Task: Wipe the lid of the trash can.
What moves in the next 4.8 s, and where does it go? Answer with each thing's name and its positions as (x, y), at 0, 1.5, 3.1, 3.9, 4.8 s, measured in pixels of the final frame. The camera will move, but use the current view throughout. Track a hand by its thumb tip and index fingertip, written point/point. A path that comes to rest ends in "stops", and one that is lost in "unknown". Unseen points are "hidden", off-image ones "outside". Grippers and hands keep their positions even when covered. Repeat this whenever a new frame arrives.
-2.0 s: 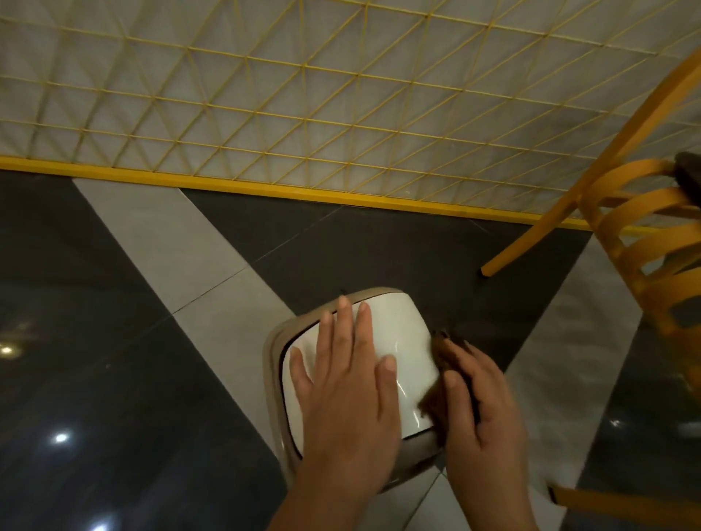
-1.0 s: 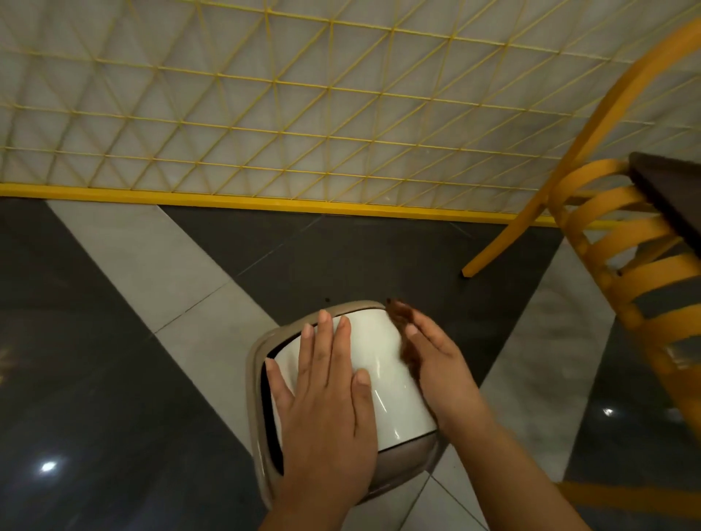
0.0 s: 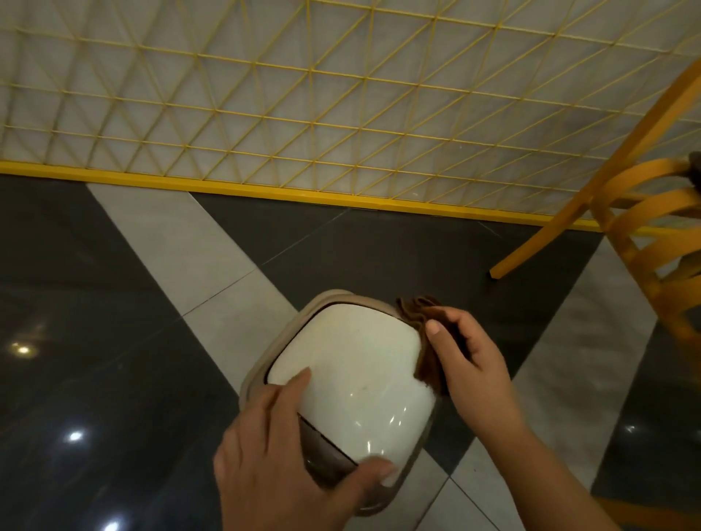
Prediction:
small beige trash can with white swing lid: (345, 394) (321, 375) (350, 390) (352, 381) (339, 363)
dark brown rag: (427, 342) (379, 322) (417, 406) (552, 408) (400, 367)
left hand: (394, 461)/(316, 379) (307, 410)/(218, 318) (311, 327)/(282, 288) (344, 330)/(338, 308) (326, 350)/(297, 289)
right hand: (428, 322)/(418, 310) (379, 328)/(364, 313) (423, 387)/(408, 359) (572, 375)/(554, 355) (403, 365)/(419, 338)

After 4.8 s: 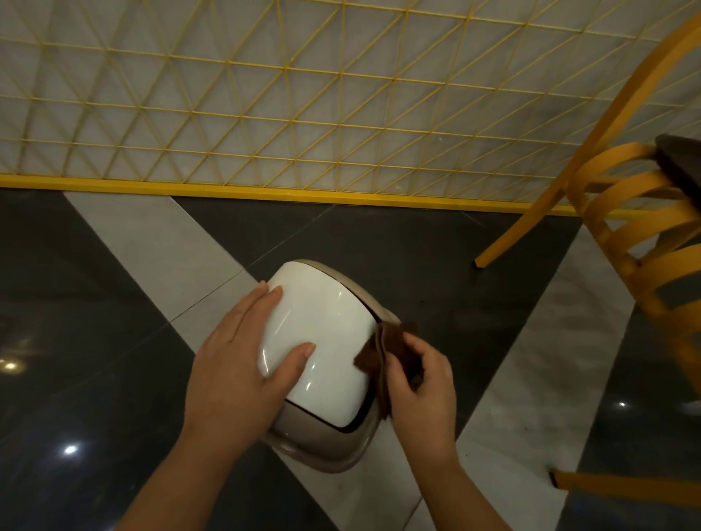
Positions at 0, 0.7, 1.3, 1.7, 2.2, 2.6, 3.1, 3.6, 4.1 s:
small beige trash can with white swing lid: (323, 359) (326, 357) (314, 354) (321, 349) (317, 346) (317, 345) (321, 342) (314, 342) (336, 343)
dark brown rag: (386, 359) (376, 408) (398, 346) (325, 412) (339, 275) (390, 312) (350, 427) (433, 352) (415, 409)
left hand: (308, 347)/(278, 288) (308, 339)/(289, 282) (264, 312)/(275, 280) (258, 308)/(275, 280) (261, 280)/(286, 267) (264, 280)/(285, 266) (266, 275)/(287, 262) (189, 278)/(181, 253) (247, 376)/(266, 354)
right hand: (389, 357)/(403, 330) (377, 389)/(403, 370) (399, 347)/(408, 315) (339, 421)/(328, 392) (354, 266)/(344, 240) (401, 292)/(383, 284) (355, 430)/(355, 395) (458, 327)/(443, 315) (424, 360)/(417, 352)

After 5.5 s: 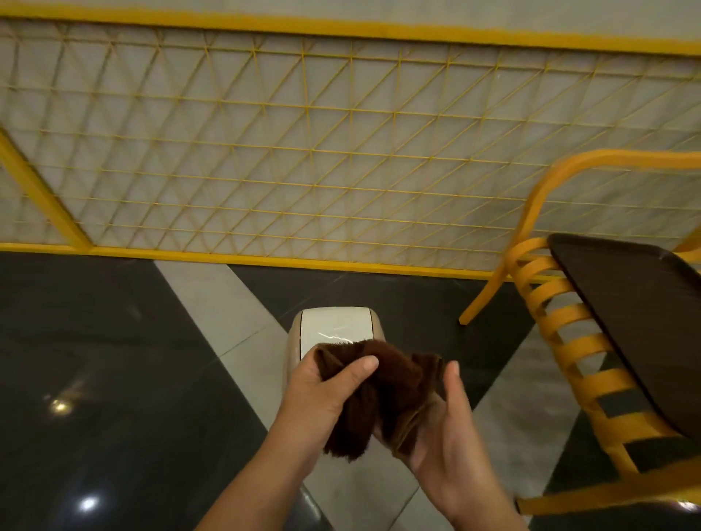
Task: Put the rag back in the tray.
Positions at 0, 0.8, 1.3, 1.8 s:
dark brown rag: (381, 394) (389, 349) (439, 320) (661, 317)
left hand: (377, 360)/(365, 351) (371, 316)/(393, 320) (433, 296)/(433, 312) (623, 304)/(608, 274)
right hand: (441, 362)/(388, 365) (398, 313)/(382, 315) (455, 291)/(443, 289) (688, 307)/(671, 294)

